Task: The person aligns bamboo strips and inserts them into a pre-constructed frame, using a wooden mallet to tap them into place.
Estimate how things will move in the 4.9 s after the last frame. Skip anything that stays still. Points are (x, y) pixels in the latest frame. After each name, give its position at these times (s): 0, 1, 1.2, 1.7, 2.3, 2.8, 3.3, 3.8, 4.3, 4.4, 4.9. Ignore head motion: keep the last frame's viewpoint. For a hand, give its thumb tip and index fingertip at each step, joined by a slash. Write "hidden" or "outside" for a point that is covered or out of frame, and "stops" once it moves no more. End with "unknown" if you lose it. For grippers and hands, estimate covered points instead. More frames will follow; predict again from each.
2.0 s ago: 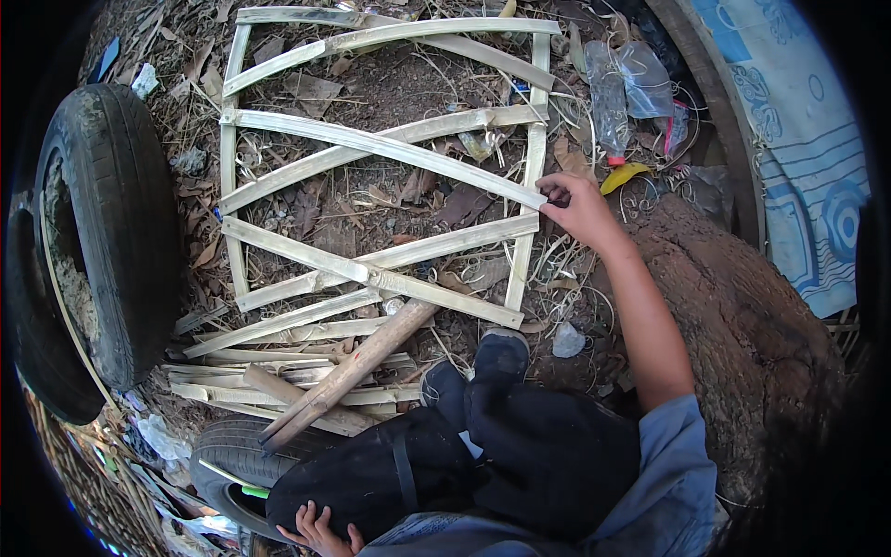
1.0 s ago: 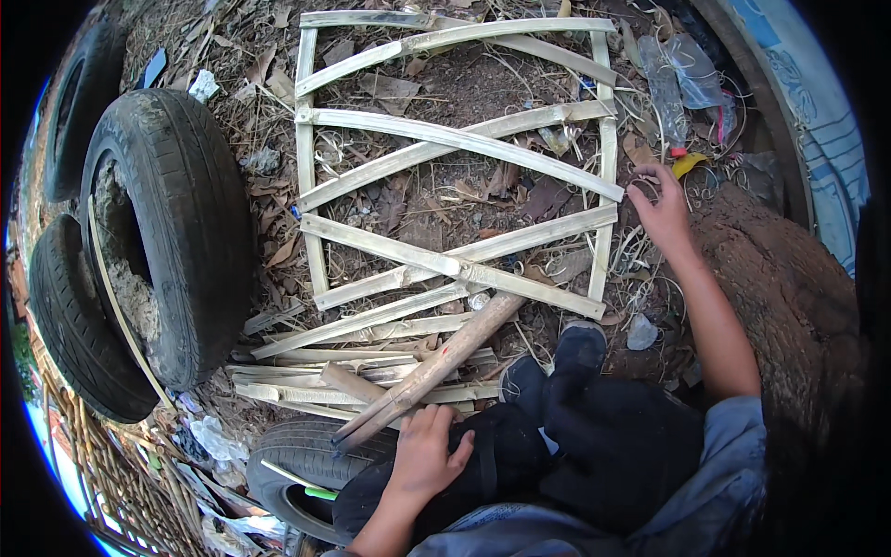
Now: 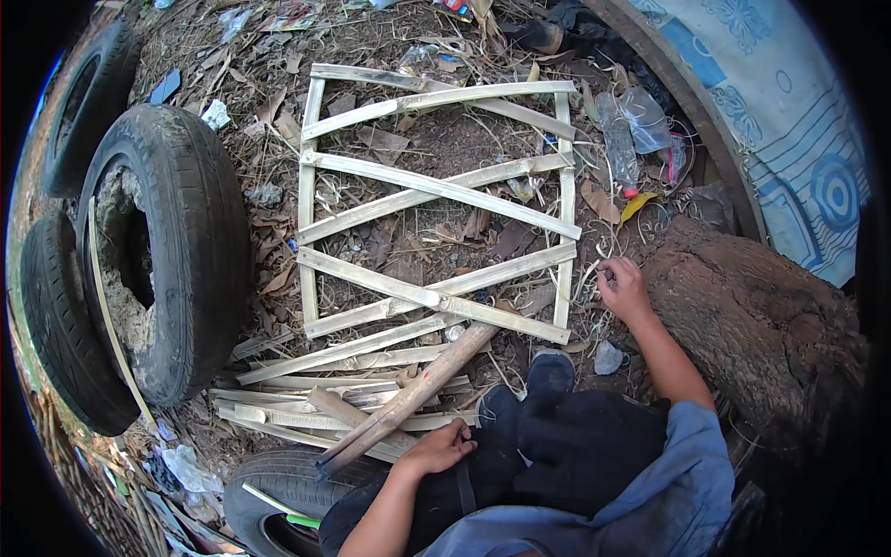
left hand: (476, 445)/(464, 439) (474, 444)/(463, 437) (473, 445)/(462, 438) (471, 449)/(461, 440) (426, 425)/(420, 408) (222, 184)/(189, 138) (234, 187)/(198, 158) (230, 189)/(198, 164) (228, 186)/(199, 167) (224, 187)/(196, 164) (216, 177)/(196, 144)
right hand: (603, 274)/(604, 269) (607, 264)/(608, 258) (604, 266)/(606, 261) (603, 287)/(604, 282) (593, 230)/(596, 226) (442, 50)/(441, 45) outside outside outside outside (420, 115)/(412, 104)

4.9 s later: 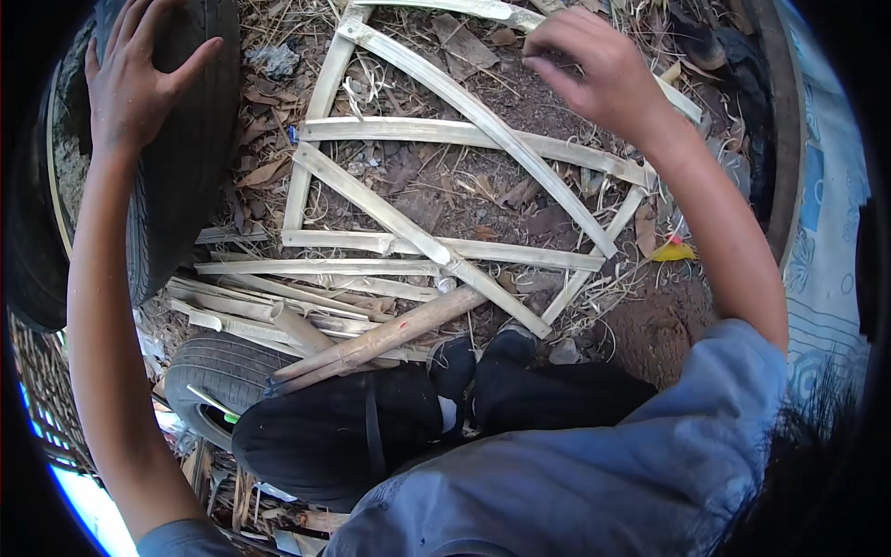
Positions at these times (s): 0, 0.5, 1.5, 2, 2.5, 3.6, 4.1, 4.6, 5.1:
thick bamboo pole mallet: (381, 340) (381, 340) (381, 340) (384, 328) (344, 313) (652, 255) (670, 270) (648, 279) (622, 281)
left hand: (198, 39)/outside (300, 188)/(296, 140) (437, 374)/(438, 377) (442, 403)/(436, 412) (466, 438)/(467, 441) (459, 393)/(467, 393) (455, 381)/(462, 381) (531, 327)/(540, 325) (575, 256)/(577, 252)
right hand: (539, 53)/(538, 36) (547, 353)/(549, 351) (440, 349)/(435, 364) (424, 316)/(418, 296) (426, 365)/(423, 327) (588, 299)/(598, 290) (600, 297)/(610, 291) (584, 332)/(603, 315) (567, 349)/(586, 332)

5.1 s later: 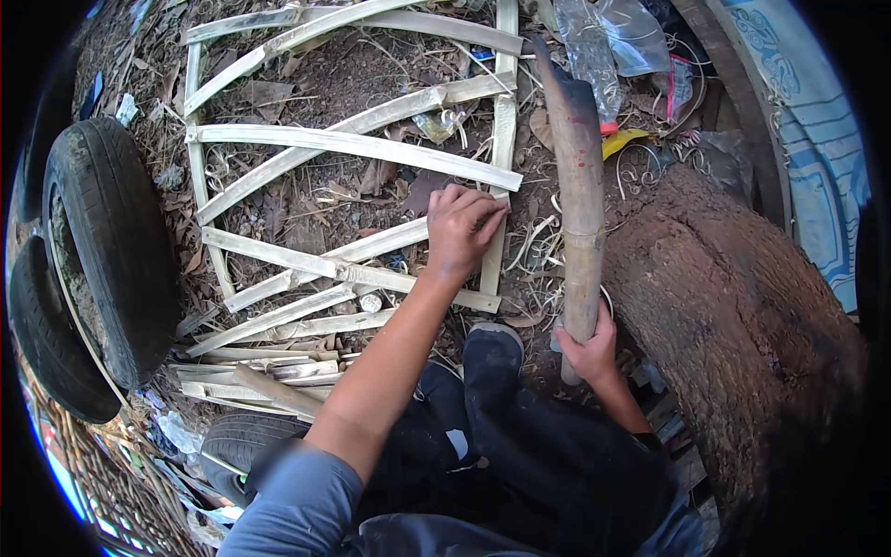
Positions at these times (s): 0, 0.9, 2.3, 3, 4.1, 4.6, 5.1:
thick bamboo pole mallet: (582, 216) (572, 239) (590, 233) (586, 251) (549, 254) (558, 266) (572, 280)
right hand: (558, 328)/(576, 298) (557, 341)/(575, 312) (565, 319)/(582, 307) (560, 324)/(590, 305) (542, 286)/(542, 264) (567, 215)/(554, 186) (580, 234)/(585, 200)

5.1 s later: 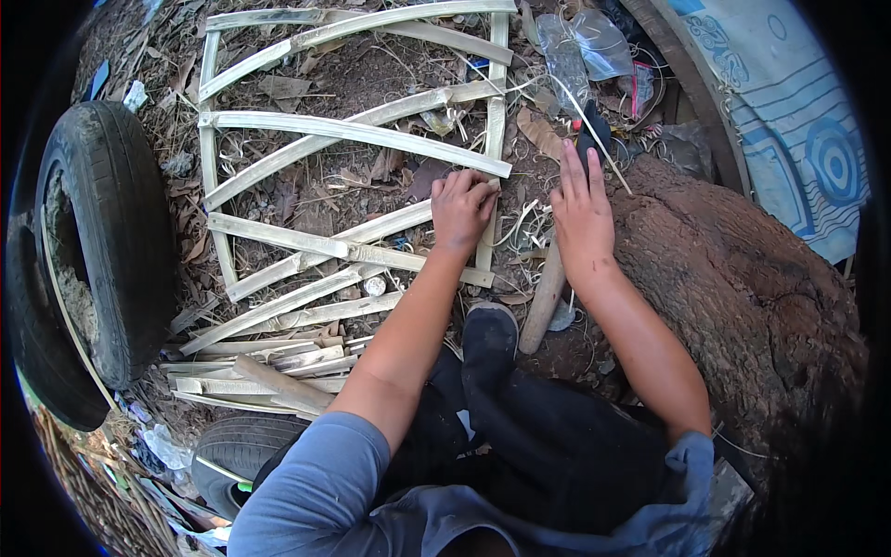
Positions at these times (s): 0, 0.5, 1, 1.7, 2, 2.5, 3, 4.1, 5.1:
thick bamboo pole mallet: (560, 248) (644, 325) (560, 215) (529, 284) (533, 280) (543, 276) (552, 270) (551, 263) (546, 273)
left hand: (493, 195)/(492, 189) (473, 191)/(471, 187) (495, 198)/(493, 194) (482, 208)/(482, 198) (486, 203)/(483, 197) (489, 197)/(482, 194) (486, 200)/(483, 189) (485, 199)/(483, 190) (492, 197)/(487, 191)
right hand: (562, 211)/(563, 183) (677, 363)/(695, 329) (570, 345)/(588, 313) (550, 352)/(566, 332) (554, 353)/(568, 336) (555, 351)/(571, 338) (557, 348)/(571, 333) (552, 347)/(562, 331) (557, 341)/(574, 319)

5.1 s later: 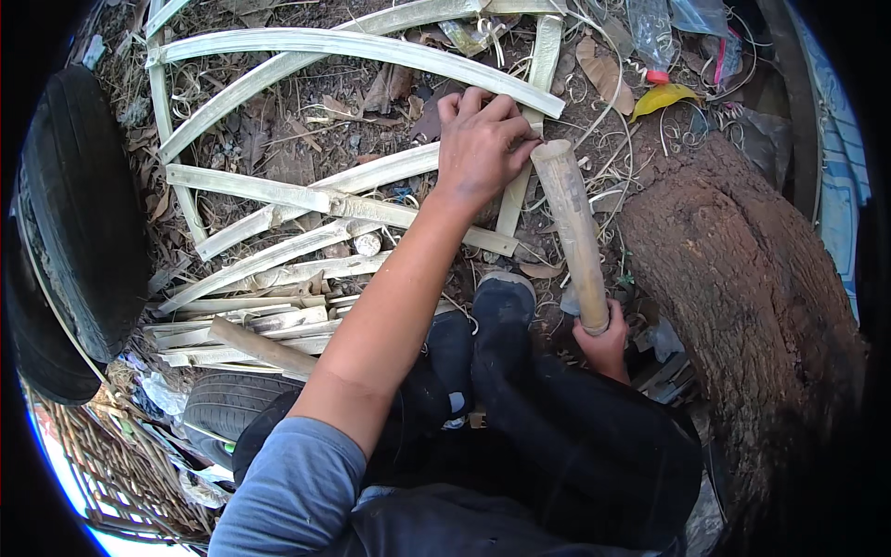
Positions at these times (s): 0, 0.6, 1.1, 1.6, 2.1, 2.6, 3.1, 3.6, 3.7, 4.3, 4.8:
thick bamboo pole mallet: (576, 240) (584, 233) (578, 231) (583, 238) (618, 246) (612, 235) (608, 239) (583, 224) (599, 235) (585, 231) (584, 232)
left hand: (531, 145)/(525, 137) (528, 147)/(524, 136) (524, 148)/(521, 134) (527, 145)/(521, 136) (522, 151)/(528, 123) (525, 150)/(525, 115) (530, 149)/(530, 134) stops
right hand: (574, 322)/(598, 300) (579, 317)/(611, 292) (579, 318)/(610, 294) (578, 318)/(609, 295) (581, 317)/(615, 295) (588, 314)/(623, 292) (588, 317)/(623, 295) (584, 312)/(617, 288) stops

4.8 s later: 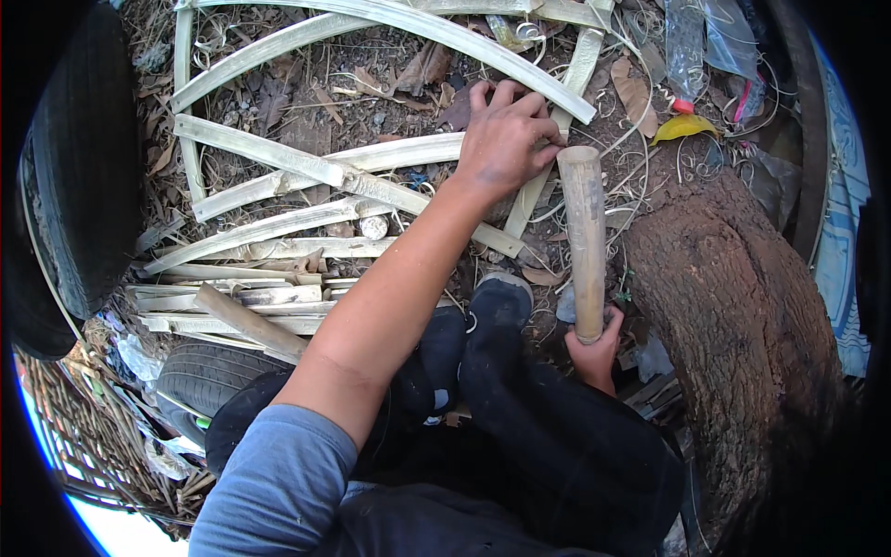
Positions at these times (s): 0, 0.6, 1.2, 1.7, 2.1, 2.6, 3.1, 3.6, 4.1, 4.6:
thick bamboo pole mallet: (586, 245) (614, 260) (593, 240) (598, 246) (589, 242) (621, 252) (637, 279) (595, 240) (595, 235) (600, 233)
left hand: (553, 151)/(551, 141) (553, 151)/(552, 139) (551, 149)/(550, 138) (551, 150)/(550, 138) (550, 148)/(550, 137) (552, 149)/(550, 137) (557, 148)/(555, 134) (538, 157)/(554, 133) (533, 156)/(555, 132) (534, 151)/(556, 128)

